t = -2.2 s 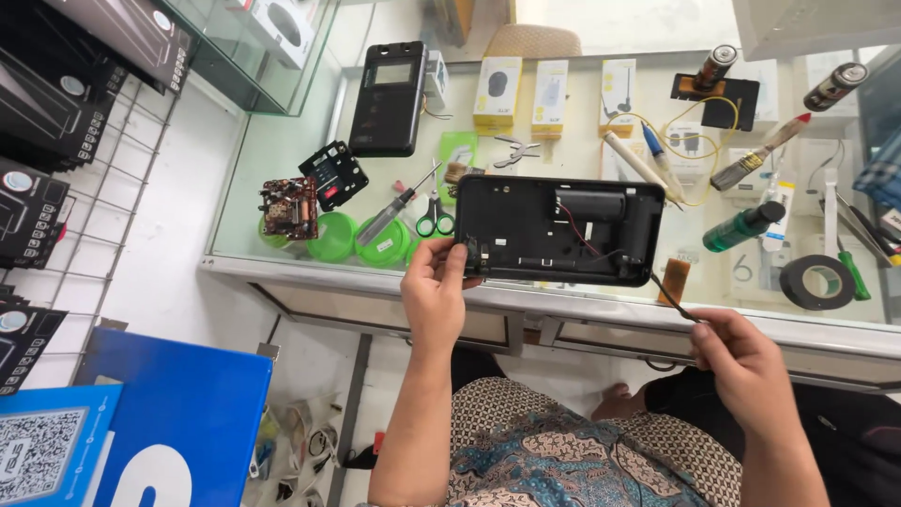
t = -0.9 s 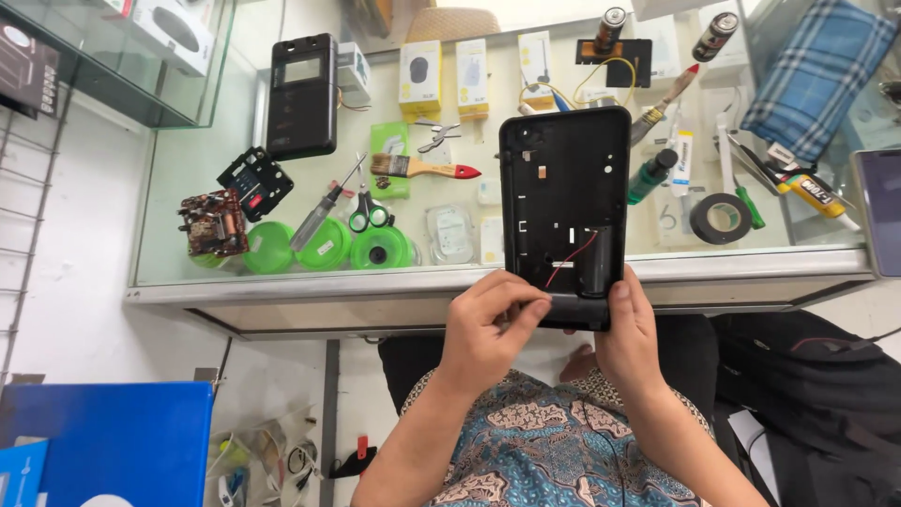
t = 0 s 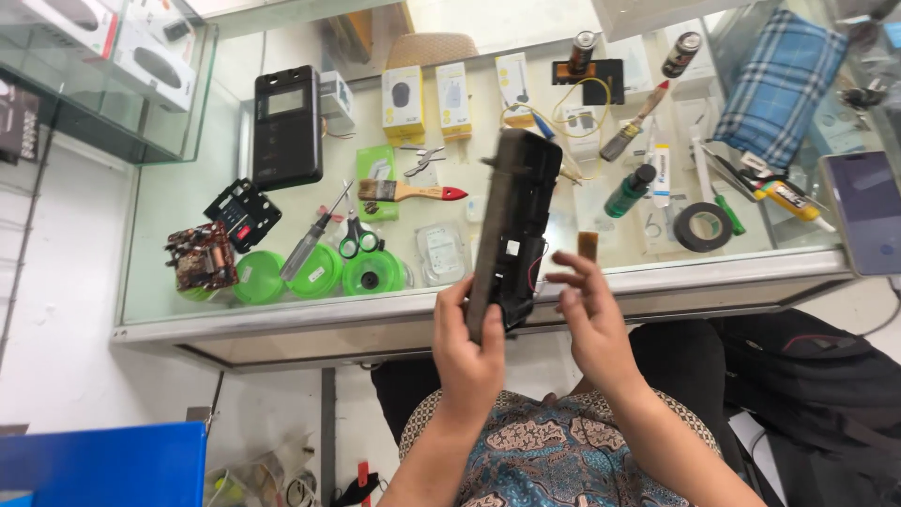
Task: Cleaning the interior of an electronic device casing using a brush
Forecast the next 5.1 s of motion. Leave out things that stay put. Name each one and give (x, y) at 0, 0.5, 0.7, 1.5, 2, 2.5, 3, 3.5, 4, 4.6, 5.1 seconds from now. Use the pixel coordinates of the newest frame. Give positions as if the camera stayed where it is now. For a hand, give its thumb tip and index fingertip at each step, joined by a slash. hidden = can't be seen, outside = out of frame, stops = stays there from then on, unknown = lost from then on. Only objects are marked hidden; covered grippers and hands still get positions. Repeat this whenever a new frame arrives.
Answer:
black radio back casing: (514, 232) (545, 218) (524, 215) (495, 222) (490, 213) (483, 210) (483, 215) (482, 216) (500, 221) stops
small orange-brown sandpaper strip: (587, 246) (587, 246) (587, 246) (582, 247) (552, 260) (492, 227) (514, 271) (503, 273) (537, 276) (540, 274) (514, 282)
left hand: (492, 306)/(477, 276) (478, 288)/(458, 255) (494, 300)/(485, 256) (430, 267)/(457, 247) (436, 259)/(474, 244) (448, 270)/(469, 242) (467, 278)/(468, 251) (472, 273)/(475, 247) (480, 267)/(487, 247) stops
right hand: (566, 291)/(559, 251) (572, 266)/(563, 228) (559, 254)/(544, 222) (579, 263)/(579, 247) (567, 263)/(562, 257) (510, 232)/(507, 213) (530, 281)/(529, 279) (515, 277)/(512, 276) (567, 286)/(525, 281) (584, 286)/(530, 277) (535, 278)/(526, 277)

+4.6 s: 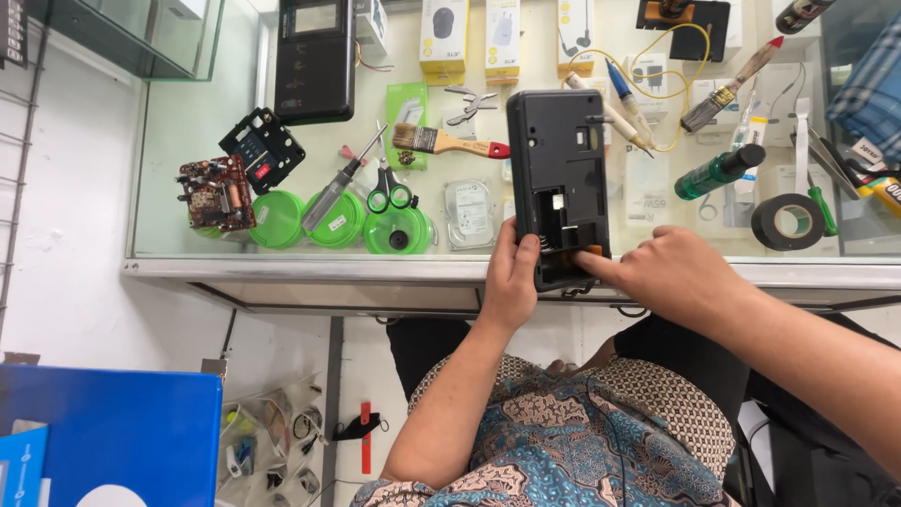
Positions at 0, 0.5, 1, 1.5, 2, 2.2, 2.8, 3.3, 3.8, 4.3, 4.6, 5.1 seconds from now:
black radio back casing: (559, 190) (557, 193) (534, 186) (538, 185) (541, 185) (542, 185) (537, 185) (548, 195) (575, 212) (562, 200) stops
small orange-brown sandpaper strip: (591, 252) (571, 264) (572, 247) (575, 257) (590, 263) (591, 263) hidden hidden hidden (599, 286) (582, 277) (581, 281)
left hand: (531, 235)/(541, 218) (526, 240)/(539, 225) (536, 247)/(526, 229) (543, 249)/(529, 228) (547, 252)/(531, 228) (548, 253)/(532, 228) (529, 251)/(523, 228) (531, 254)/(535, 240) (548, 258)/(553, 249) (523, 242)/(535, 221) (518, 242)/(525, 208) (528, 245)/(536, 226)
right hand: (640, 271)/(579, 254) (595, 261)/(586, 259) (580, 249)/(578, 248) (587, 284)/(574, 264) (576, 307)/(565, 263) (576, 302)/(570, 264) (555, 319)/(533, 281) (569, 310)/(564, 284) (570, 315)/(560, 312) (626, 286)/(604, 289) (604, 290)/(597, 280) (546, 283)/(547, 285)

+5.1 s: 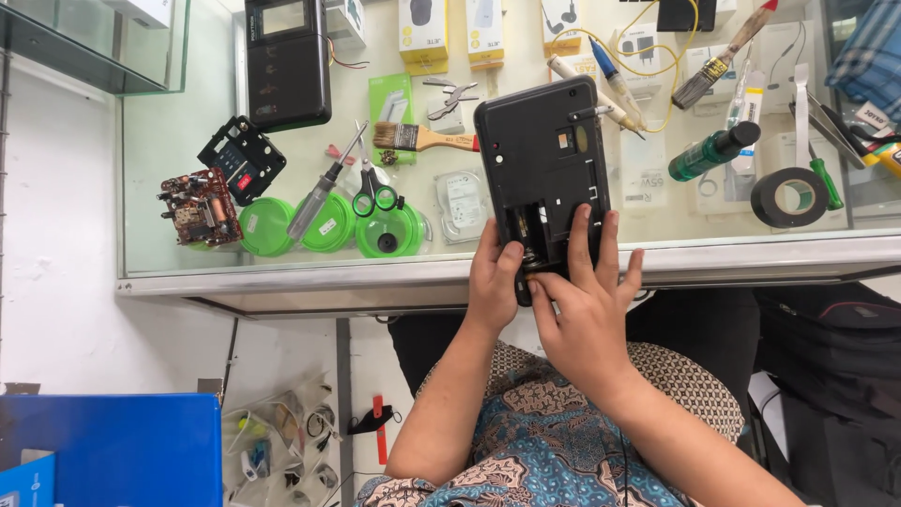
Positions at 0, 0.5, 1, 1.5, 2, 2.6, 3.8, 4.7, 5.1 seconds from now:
black radio back casing: (543, 187) (543, 196) (524, 190) (536, 190) (539, 187) (550, 203) (564, 196) (564, 204) (564, 206)
small orange-brown sandpaper strip: (569, 277) (569, 280) (568, 283) (555, 279) (565, 276) (568, 310) (542, 218) stops
left hand: (516, 240)/(523, 219) (525, 249)/(527, 235) (513, 246)/(518, 229) (521, 242)/(524, 235) (527, 253)/(524, 238) (525, 251)/(537, 239) stops
right hand: (535, 280)/(537, 282) (538, 286)/(544, 289) (589, 276)/(572, 295) (557, 285)/(552, 272) (539, 299)/(573, 268) (574, 292)/(560, 289) (553, 240)/(551, 241) (571, 247)/(554, 236) (565, 256)/(543, 230)

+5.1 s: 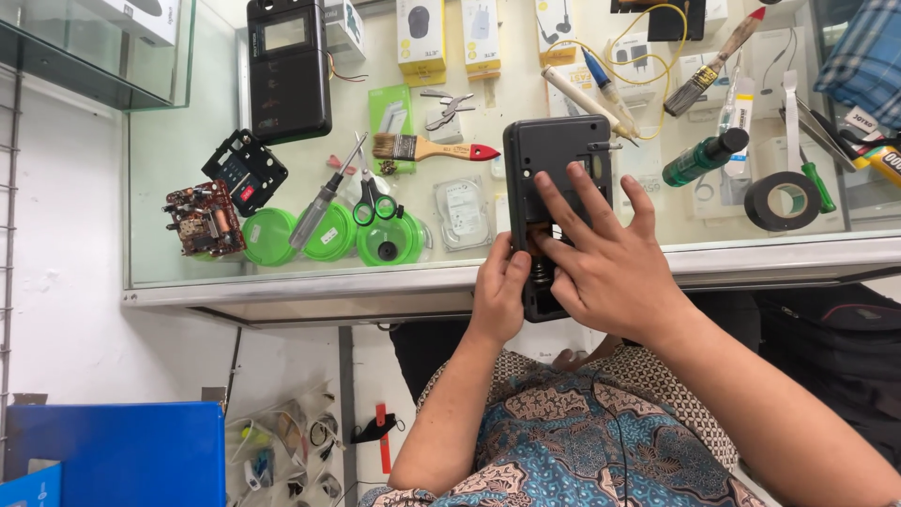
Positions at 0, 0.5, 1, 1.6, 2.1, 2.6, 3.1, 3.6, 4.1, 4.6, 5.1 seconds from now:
black radio back casing: (560, 214) (562, 215) (560, 212) (566, 215) (564, 214) (565, 213) (559, 211) (556, 204) (547, 205) stops
small orange-brown sandpaper strip: (538, 232) (541, 230) (545, 227) (543, 232) (544, 270) (566, 267) (552, 287) (548, 280) (575, 278) (603, 277) (632, 275)
left hand: (522, 252)/(538, 246) (521, 254)/(535, 246) (516, 247)/(536, 243) (519, 249)/(537, 247) (513, 243)/(520, 226) (497, 247)/(518, 244) (510, 238)/(530, 235) (511, 237)/(531, 238) (512, 252)/(525, 248) (505, 244)/(519, 243) (502, 248)/(501, 224)
right hand: (561, 263)/(539, 238) (551, 281)/(546, 266) (558, 274)/(525, 247) (574, 254)/(539, 232) (569, 270)/(553, 259) (575, 270)/(569, 262) (570, 304)/(553, 299) (539, 317)/(531, 289) (543, 319)/(542, 307) (559, 309)/(547, 303) (633, 274)/(630, 270)

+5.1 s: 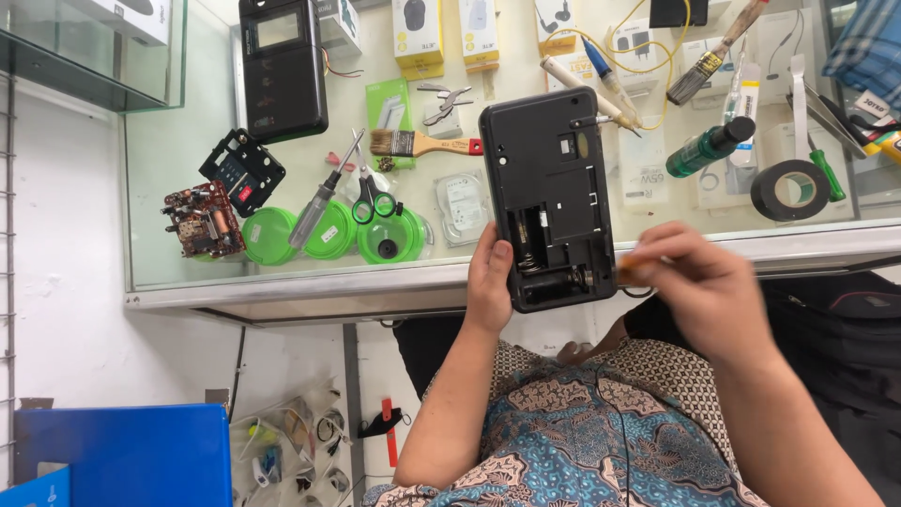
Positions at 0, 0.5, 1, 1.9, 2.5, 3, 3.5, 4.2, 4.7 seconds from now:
black radio back casing: (549, 200) (541, 195) (545, 196) (546, 197) (492, 228) (496, 225) (517, 205) (518, 207) (522, 222)
small orange-brown sandpaper strip: (635, 272) (595, 261) (545, 290) (538, 282) (616, 187) (676, 190) stops
left hand: (503, 243)/(501, 218) (490, 244)/(488, 222) (504, 239)/(525, 227) (506, 237)/(522, 231) (473, 274)/(472, 256) (506, 256)/(501, 248) (523, 247)/(557, 252) (435, 241)/(426, 229) (569, 262)/(545, 211)
right hand: (636, 268)/(632, 264) (602, 270)/(606, 256) (550, 274)/(541, 266) (567, 325)/(533, 290) (617, 194)/(601, 182) (553, 289)/(601, 190) (588, 255)/(617, 169) (569, 251)/(618, 174) (594, 247)/(569, 210)

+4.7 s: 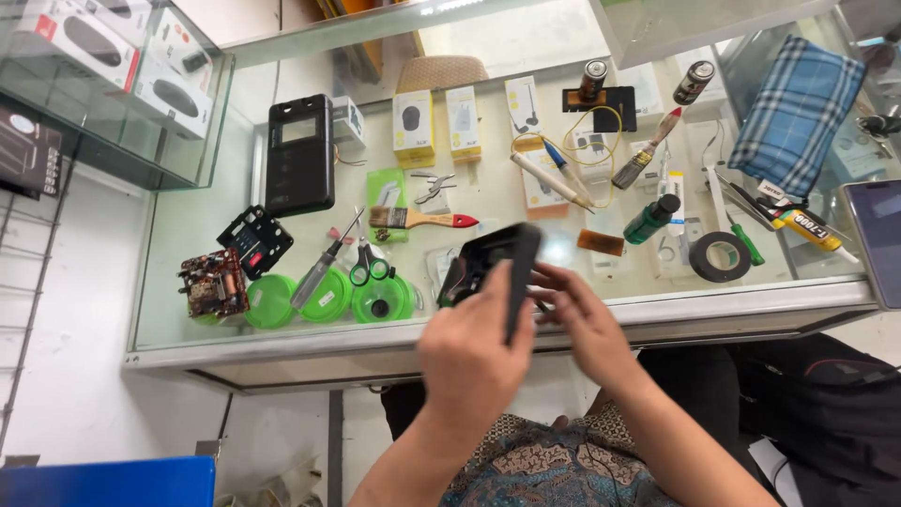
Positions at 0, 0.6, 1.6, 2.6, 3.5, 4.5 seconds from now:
black radio back casing: (493, 275) (537, 279) (524, 274) (507, 285) (526, 280) (512, 289)
wooden paintbrush with red tip: (422, 218) (422, 218) (422, 218) (428, 215) (435, 280) (534, 280)
left hand: (527, 302)/(506, 262) (396, 312)/(381, 282) (438, 282)/(427, 257) (406, 213)/(407, 209) (463, 283)/(452, 267) (556, 282)/(558, 282)
right hand: (555, 297)/(535, 268) (626, 252)/(604, 249) (594, 247)/(592, 232) (570, 328)/(566, 219) (600, 236)/(559, 239) (597, 253)/(570, 238)

